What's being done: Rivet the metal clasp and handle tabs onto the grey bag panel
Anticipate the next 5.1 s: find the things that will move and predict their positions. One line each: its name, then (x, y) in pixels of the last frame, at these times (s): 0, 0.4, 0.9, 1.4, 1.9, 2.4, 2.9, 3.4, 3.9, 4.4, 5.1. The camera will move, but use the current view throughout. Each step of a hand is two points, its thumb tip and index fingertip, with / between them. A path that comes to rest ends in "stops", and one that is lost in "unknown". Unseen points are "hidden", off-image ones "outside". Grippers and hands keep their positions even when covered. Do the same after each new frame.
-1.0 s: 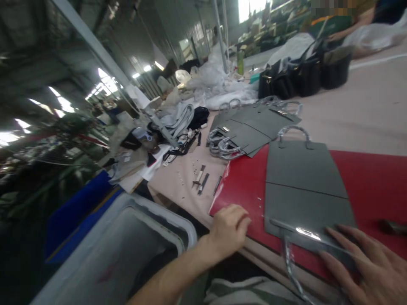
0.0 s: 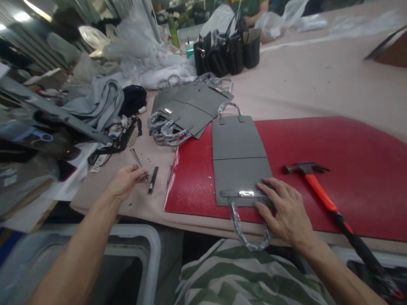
grey bag panel with handles: (240, 158) (240, 159) (240, 160) (242, 161) (253, 169) (253, 170) (250, 167) (249, 163) (248, 163) stops
two-pronged metal punch: (139, 163) (196, 176) (206, 184) (211, 195) (218, 197) (215, 191) (214, 185) (205, 190) (206, 201) (210, 201) (209, 201)
left hand: (152, 171)/(146, 173) (207, 184)/(207, 178) (215, 193)/(217, 188) (220, 197)/(222, 194) (227, 200)/(227, 198) (227, 195)/(225, 193) (230, 190)/(228, 189) (223, 193)/(223, 191) (222, 204)/(225, 200) stops
right hand: (259, 201)/(259, 186) (258, 200)/(258, 186) (259, 201)/(260, 186) (263, 203)/(267, 194) (299, 237)/(299, 229) (252, 243)/(244, 227) (244, 210)/(238, 213) (237, 213)/(233, 208) (236, 217)/(231, 209) stops

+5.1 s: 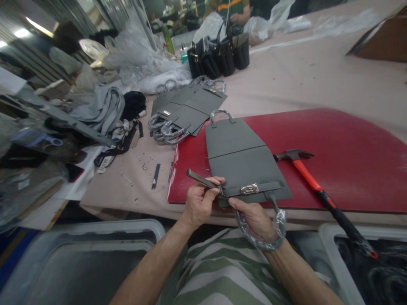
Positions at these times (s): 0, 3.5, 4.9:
two-pronged metal punch: (204, 180) (226, 180) (232, 171)
claw hammer with orange and black handle: (316, 188) (277, 189) (325, 189)
left hand: (219, 187)/(221, 184) (224, 187)/(228, 185) (245, 177)/(245, 174)
right hand: (229, 198)/(227, 197) (282, 197)/(293, 205) (267, 185)/(268, 186)

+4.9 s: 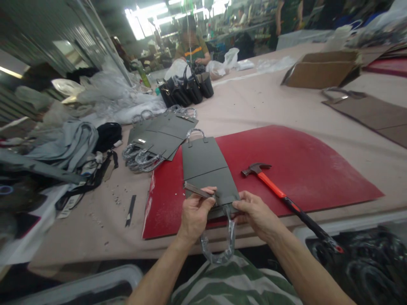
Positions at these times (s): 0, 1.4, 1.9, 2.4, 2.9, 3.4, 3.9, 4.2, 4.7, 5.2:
two-pronged metal punch: (200, 192) (206, 187) (205, 184) (210, 188) (212, 189) (214, 190) (222, 197) (230, 198) stops
claw hammer with orange and black handle: (281, 195) (281, 195) (281, 195) (281, 195) (281, 195) (281, 195) (281, 195) (277, 199) (282, 206) (289, 218)
left hand: (213, 197)/(213, 193) (218, 194)/(220, 191) (217, 192)/(219, 189) (220, 197)/(223, 192) (221, 197)/(225, 194) (222, 198)/(225, 194) (228, 205)/(231, 201) (230, 205)/(234, 203) stops
right hand: (232, 201)/(236, 201) (225, 208)/(226, 209) (228, 212)/(227, 214) (227, 214)/(228, 215) (229, 215)/(229, 218) (231, 216)/(227, 219) (263, 204)/(262, 203) (279, 203)/(285, 205) unknown

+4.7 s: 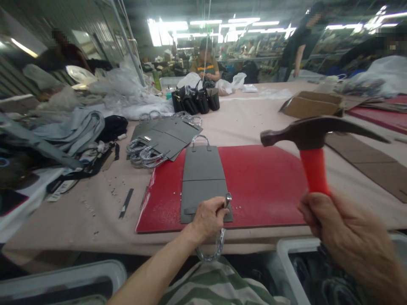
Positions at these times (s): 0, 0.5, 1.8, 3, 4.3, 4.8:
two-pronged metal punch: (228, 200) (226, 202) (149, 181) (133, 187) stops
claw hammer with orange and black handle: (271, 215) (278, 223) (267, 203) stops
left hand: (225, 210)/(229, 210) (225, 210)/(228, 211) (159, 182)/(157, 188) (186, 214)/(189, 215) (192, 217)/(197, 212) (126, 204)/(121, 201)

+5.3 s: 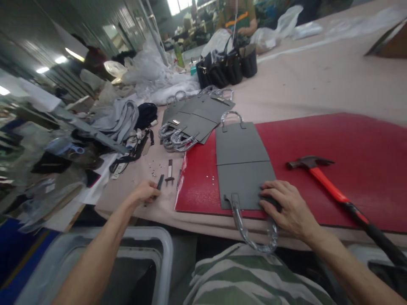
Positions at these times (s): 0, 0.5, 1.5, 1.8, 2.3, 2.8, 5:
flat dark metal punch: (159, 185) (189, 184) (237, 194) (236, 193) (239, 194) (237, 192) (241, 192)
claw hammer with orange and black handle: (340, 198) (340, 198) (340, 198) (340, 198) (340, 198) (340, 198) (336, 213)
left hand: (160, 194)/(158, 191) (196, 191)/(193, 186) (243, 197)/(243, 194) (243, 197)/(243, 193) (244, 197)/(245, 194) (243, 195)/(245, 194) (246, 198)/(249, 195)
right hand: (262, 199)/(262, 197) (263, 199)/(262, 197) (266, 199)/(265, 197) (265, 199)/(265, 197) (265, 198)/(264, 196) (265, 198)/(264, 197) (324, 212)/(324, 212)

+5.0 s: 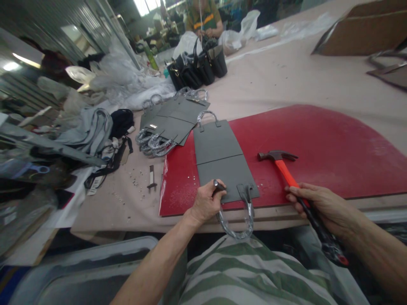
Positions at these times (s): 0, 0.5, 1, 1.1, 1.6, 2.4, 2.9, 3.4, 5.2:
flat dark metal punch: (218, 186) (223, 185) (224, 187) (224, 187) (222, 188) (211, 184) (217, 186) (222, 186) (230, 184)
claw hammer with orange and black handle: (296, 190) (303, 175) (279, 203) (291, 197) (296, 179) (300, 185) (300, 185) (300, 185) (326, 169)
right hand: (288, 191)/(288, 191) (285, 186)/(299, 203) (279, 210)/(293, 214) (280, 204)/(294, 210) (290, 180)/(291, 180) (252, 196)/(256, 188) (252, 194)/(256, 188) (252, 195)/(256, 189) (300, 187)/(303, 201)

